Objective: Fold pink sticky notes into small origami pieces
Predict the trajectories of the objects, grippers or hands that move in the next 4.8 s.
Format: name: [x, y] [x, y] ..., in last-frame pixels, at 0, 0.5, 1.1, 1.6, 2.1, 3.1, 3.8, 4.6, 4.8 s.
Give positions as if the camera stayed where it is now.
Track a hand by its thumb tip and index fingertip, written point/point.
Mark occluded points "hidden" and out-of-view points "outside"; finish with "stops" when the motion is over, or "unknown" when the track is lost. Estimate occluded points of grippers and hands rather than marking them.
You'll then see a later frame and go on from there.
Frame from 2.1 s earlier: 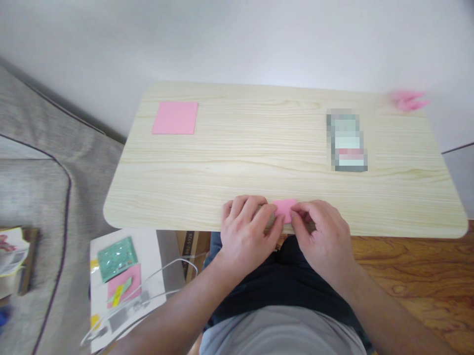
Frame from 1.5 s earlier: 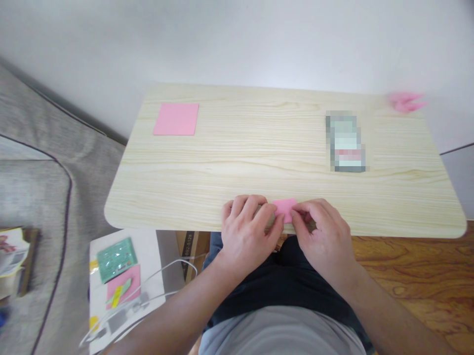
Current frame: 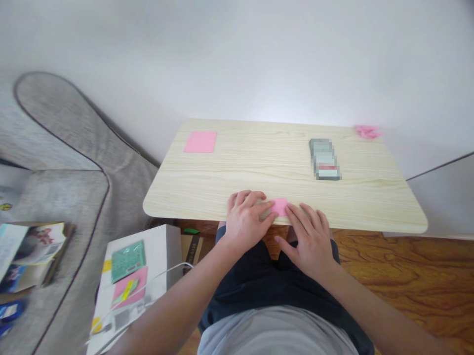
left hand: [276, 212]/[275, 204] [275, 214]/[275, 205] [270, 214]/[275, 205] [276, 216]/[280, 197] [277, 215]/[284, 197] [277, 205]/[281, 202] [283, 201]/[283, 201] [276, 202]/[282, 199] [282, 202]/[281, 190]
right hand: [281, 234]/[285, 209] [274, 238]/[285, 206] [286, 240]/[281, 218] [289, 226]/[287, 217] [292, 213]/[293, 201] [288, 212]/[283, 209] [295, 203]/[295, 199] [294, 201]/[290, 204] [292, 202]/[287, 203]

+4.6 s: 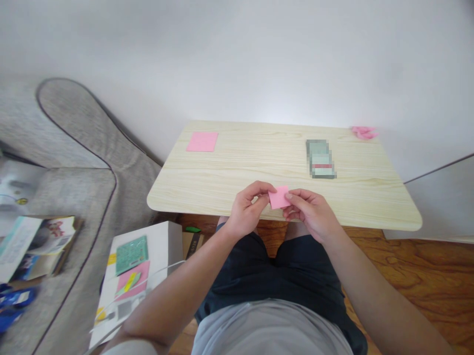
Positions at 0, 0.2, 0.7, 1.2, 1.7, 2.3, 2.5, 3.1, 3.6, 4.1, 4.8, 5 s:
left hand: [269, 196]/[275, 194] [275, 197]/[275, 186] [275, 195]/[275, 192] [277, 196]/[275, 192] [277, 195]/[275, 196] [278, 194]/[276, 197] [277, 193]/[275, 198] [276, 191]/[274, 199] [281, 197]/[277, 205] [284, 201]/[278, 207] [281, 200]/[273, 202] [280, 199]/[274, 200]

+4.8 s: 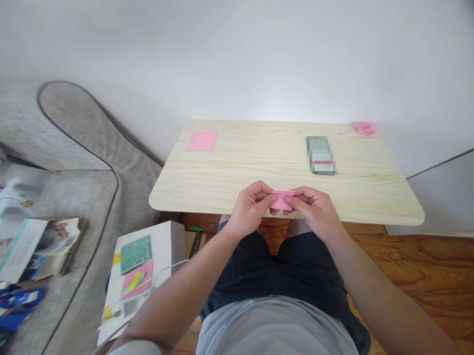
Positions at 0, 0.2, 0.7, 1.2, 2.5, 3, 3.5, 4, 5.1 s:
left hand: [281, 196]/[274, 199] [280, 195]/[274, 197] [280, 196]/[275, 191] [277, 195]/[278, 186] [278, 198]/[276, 191] [278, 196]/[274, 193] [277, 199]/[277, 196] [278, 200]/[276, 196] [275, 201]/[272, 199]
right hand: [284, 200]/[286, 199] [286, 200]/[287, 201] [290, 192]/[288, 198] [291, 191]/[290, 196] [287, 198]/[289, 186] [286, 199]/[285, 192] [289, 200]/[285, 198] [289, 200]/[286, 200] [288, 201]/[285, 202]

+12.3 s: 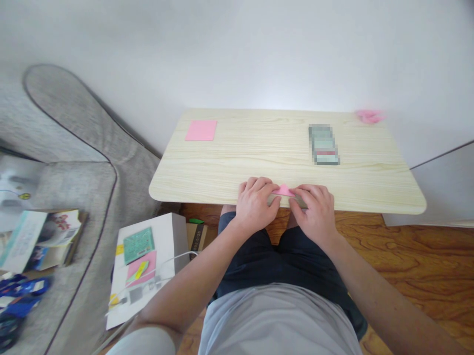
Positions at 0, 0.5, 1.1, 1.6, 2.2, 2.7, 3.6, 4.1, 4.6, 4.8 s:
folded pink sticky note: [284, 191] [284, 189] [284, 186] [284, 185] [282, 184] [283, 184] [285, 183] [288, 184] [292, 191] [294, 188]
left hand: [279, 197]/[280, 190] [281, 193]/[279, 190] [277, 188]/[276, 189] [271, 190]/[279, 186] [274, 189]/[281, 186] [272, 190]/[282, 184] [276, 190]/[284, 183] [277, 191]/[285, 181] [283, 194]/[292, 183] [280, 189]/[290, 181]
right hand: [293, 199]/[290, 192] [290, 194]/[286, 187] [287, 189]/[287, 178] [297, 188]/[289, 179] [292, 186]/[289, 185] [287, 187]/[290, 172] [287, 190]/[292, 170] [289, 190]/[294, 168] [293, 190]/[291, 177] [292, 189]/[291, 186]

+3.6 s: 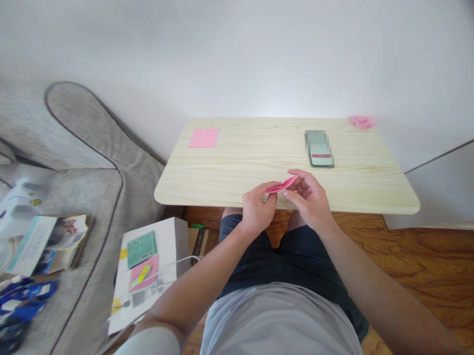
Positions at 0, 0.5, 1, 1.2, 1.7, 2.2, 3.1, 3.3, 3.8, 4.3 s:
folded pink sticky note: [282, 185] [285, 186] [289, 193] [290, 190] [293, 189] [290, 190] [284, 189] [280, 192] [280, 196] [280, 200]
left hand: [274, 192]/[281, 185] [275, 193]/[282, 183] [280, 196]/[287, 185] [277, 190]/[286, 183] [281, 183]/[285, 190] [285, 183]/[285, 191] [280, 182]/[281, 183] [279, 182]/[279, 180] [280, 186]/[278, 183] [282, 189]/[280, 185]
right hand: [283, 191]/[288, 173] [285, 191]/[290, 171] [290, 191]/[288, 179] [288, 190]/[288, 188] [288, 188]/[291, 195] [288, 192]/[288, 196] [285, 202]/[282, 196] [286, 201]/[281, 197] [289, 199]/[286, 185] [289, 201]/[285, 192]

